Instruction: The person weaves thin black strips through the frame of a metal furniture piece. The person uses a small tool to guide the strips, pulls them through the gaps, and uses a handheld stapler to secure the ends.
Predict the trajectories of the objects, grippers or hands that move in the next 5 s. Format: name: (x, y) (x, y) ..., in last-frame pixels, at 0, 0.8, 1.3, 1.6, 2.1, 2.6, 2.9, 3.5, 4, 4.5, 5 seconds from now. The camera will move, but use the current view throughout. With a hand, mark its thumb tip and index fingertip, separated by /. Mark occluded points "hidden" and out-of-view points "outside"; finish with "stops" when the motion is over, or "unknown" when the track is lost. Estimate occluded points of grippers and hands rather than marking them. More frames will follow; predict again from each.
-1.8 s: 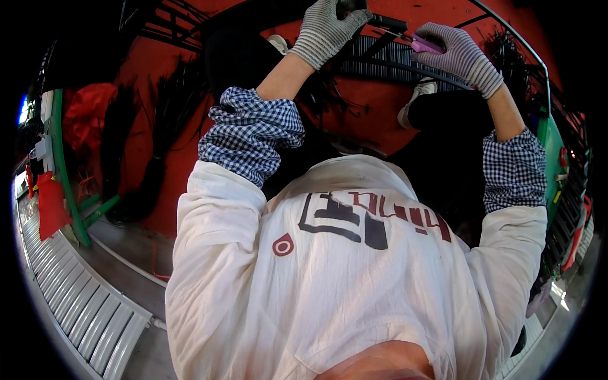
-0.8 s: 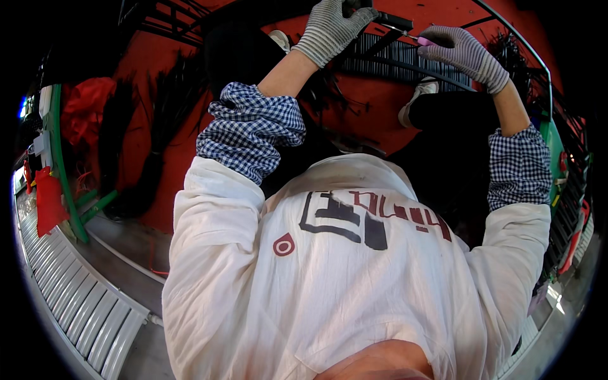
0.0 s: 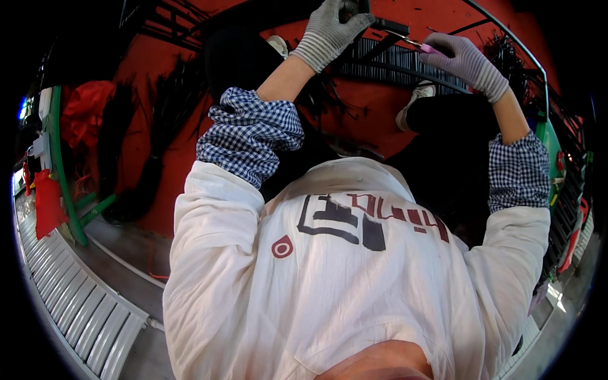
pink-handled snips: (418, 45) (531, 198) stops
long black weaving strip: hidden hidden (421, 34) (423, 66) (410, 31) (394, 4) (383, 1) outside outside outside outside
left hand: (370, 17)/outside outside (424, 119)/(420, 111) (401, 163)/(411, 155) outside outside outside outside outside outside outside
right hand: (419, 59)/(418, 48) (529, 187)/(537, 196) (464, 32)/(445, 24) outside/(384, 3) (421, 50)/(409, 54) (398, 13)/(390, 17) (381, 4)/(374, 4) (360, 0)/(357, 3) outside (354, 4)/(357, 7) (359, 12)/(359, 15)

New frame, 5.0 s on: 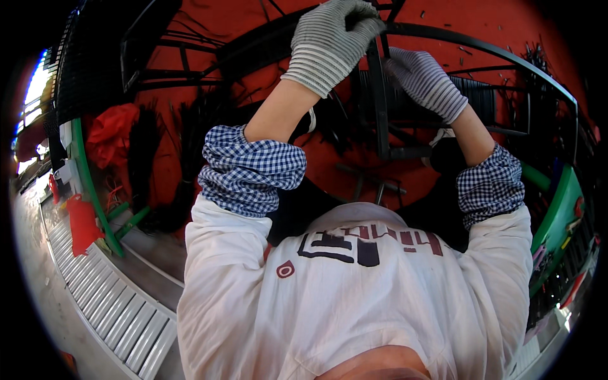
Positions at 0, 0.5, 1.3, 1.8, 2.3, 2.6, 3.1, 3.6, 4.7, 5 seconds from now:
long black weaving strip: (386, 47) (383, 47) (386, 42) (418, 60) (452, 90) (446, 85) (449, 61) (406, 64) (425, 52) (400, 52)
left hand: (373, 23)/(364, 12) (375, 29)/(367, 17) (381, 29)/(372, 16) (381, 26)/(376, 13) (374, 19)/(384, 16) (373, 15)/(382, 16) (378, 20)/(387, 23) (384, 23)/(377, 16) (381, 16)/(385, 14) (375, 12)/(374, 10)
right hand: (380, 62)/(381, 60) (388, 41)/(379, 46) (387, 45)/(379, 42) (422, 63)/(400, 50) (427, 49)/(416, 32) (419, 50)/(407, 35) (419, 17)/outside outside outside outside

